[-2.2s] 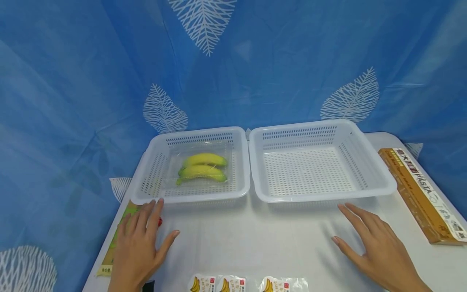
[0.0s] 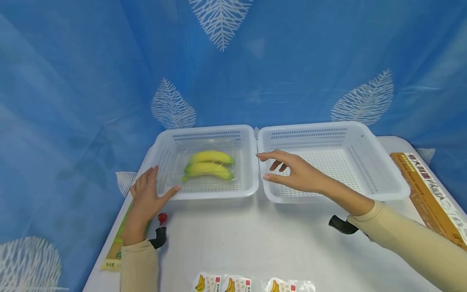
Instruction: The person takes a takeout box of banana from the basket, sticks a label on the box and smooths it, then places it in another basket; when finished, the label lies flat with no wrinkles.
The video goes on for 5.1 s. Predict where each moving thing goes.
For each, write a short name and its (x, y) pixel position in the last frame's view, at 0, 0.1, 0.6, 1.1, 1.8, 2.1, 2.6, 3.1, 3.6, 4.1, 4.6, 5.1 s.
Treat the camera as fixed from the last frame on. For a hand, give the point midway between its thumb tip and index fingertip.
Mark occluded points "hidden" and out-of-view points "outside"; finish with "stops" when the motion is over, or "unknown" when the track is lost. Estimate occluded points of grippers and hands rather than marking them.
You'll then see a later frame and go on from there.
clear plastic box of bananas: (209, 165) (209, 165) (209, 165) (209, 165) (209, 165) (209, 165) (209, 165) (207, 164) (207, 162) (210, 160) (216, 155) (220, 154)
right hand: (263, 168) (259, 165) (252, 155) (238, 148) (230, 144) (229, 145) (223, 149) (224, 147) (223, 144) (226, 141) (236, 137) (246, 135)

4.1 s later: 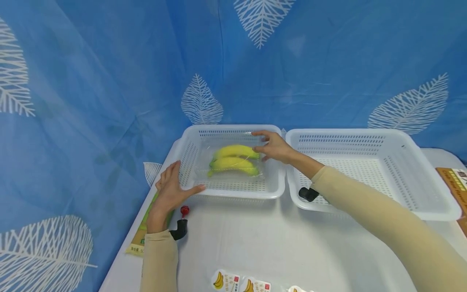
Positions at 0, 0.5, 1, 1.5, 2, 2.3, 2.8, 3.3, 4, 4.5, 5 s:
clear plastic box of bananas: (234, 159) (241, 154) (246, 153) (249, 153) (263, 158) (272, 163) (284, 171) (292, 181) (302, 199) (311, 225) (314, 256)
right hand: (253, 141) (265, 137) (275, 136) (280, 135) (299, 139) (307, 143) (323, 152) (333, 162) (348, 178) (364, 203) (359, 232)

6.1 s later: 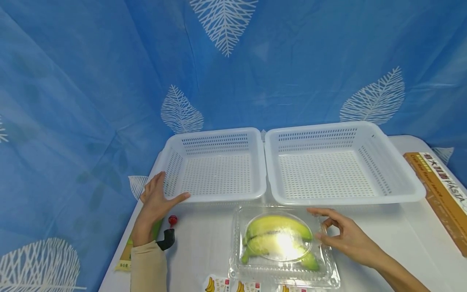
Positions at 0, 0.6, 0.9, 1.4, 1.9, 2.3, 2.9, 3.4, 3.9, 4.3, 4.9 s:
white backing strip of banana labels: (261, 288) (261, 288) (261, 288) (261, 288) (261, 288) (261, 288) (264, 288) (258, 288) (246, 289) (232, 288) (229, 262)
banana label sticker: (293, 289) (293, 289) (293, 289) (293, 289) (293, 289) (293, 289) (291, 290) (287, 291) (271, 290) (254, 288) hidden
left hand: (176, 183) (175, 184) (176, 184) (197, 200) (221, 256) (228, 274) (230, 276) (220, 277) (214, 282) (214, 283) (226, 257)
right hand: (314, 223) (314, 223) (314, 224) (315, 224) (314, 223) (314, 224) (314, 224) (317, 227) (318, 227) (319, 228) (321, 231)

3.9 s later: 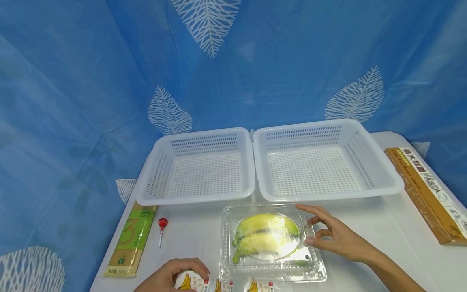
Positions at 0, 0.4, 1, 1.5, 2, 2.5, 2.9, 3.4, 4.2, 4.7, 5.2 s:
white backing strip of banana labels: (235, 286) (220, 286) (216, 260) (232, 224) (242, 208) (250, 204) (250, 203) (258, 205) (272, 204) (274, 197) (273, 189)
banana label sticker: (260, 286) (243, 286) hidden hidden hidden hidden hidden hidden hidden hidden (280, 215)
left hand: (203, 281) (202, 282) (213, 255) (228, 221) (239, 205) (252, 200) (247, 193) (243, 179) (235, 168) (265, 220) (265, 224)
right hand: (305, 223) (305, 224) (307, 226) (306, 224) (304, 223) (276, 208) (272, 206) (273, 216) (277, 211) (277, 199) (273, 190)

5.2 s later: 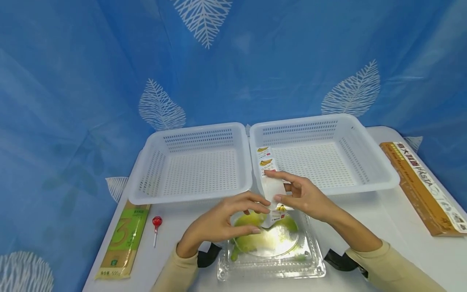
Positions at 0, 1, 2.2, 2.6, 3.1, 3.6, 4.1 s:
white backing strip of banana labels: (272, 187) (275, 191) (300, 213) (299, 218) stops
banana label sticker: (279, 213) (278, 215) (273, 229) (272, 234) (268, 236) (268, 228) (272, 238)
left hand: (265, 223) (269, 221) (263, 238) (264, 241) (266, 244) (264, 233) (268, 244)
right hand: (272, 187) (274, 188) (299, 196) (298, 200) stops

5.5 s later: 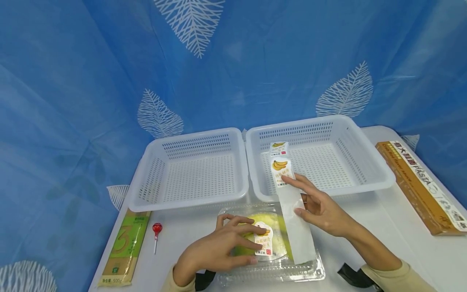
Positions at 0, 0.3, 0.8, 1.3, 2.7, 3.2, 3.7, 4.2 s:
white backing strip of banana labels: (292, 205) (290, 204) (292, 236) (294, 243) (270, 244) (263, 258) (241, 288) (230, 288)
left hand: (263, 258) (261, 243) (252, 230) (249, 236) (228, 247) (219, 270) (218, 287) (211, 290)
right hand: (292, 196) (290, 201) (289, 227) (292, 238) (311, 229) (311, 217) (307, 221) (307, 223)

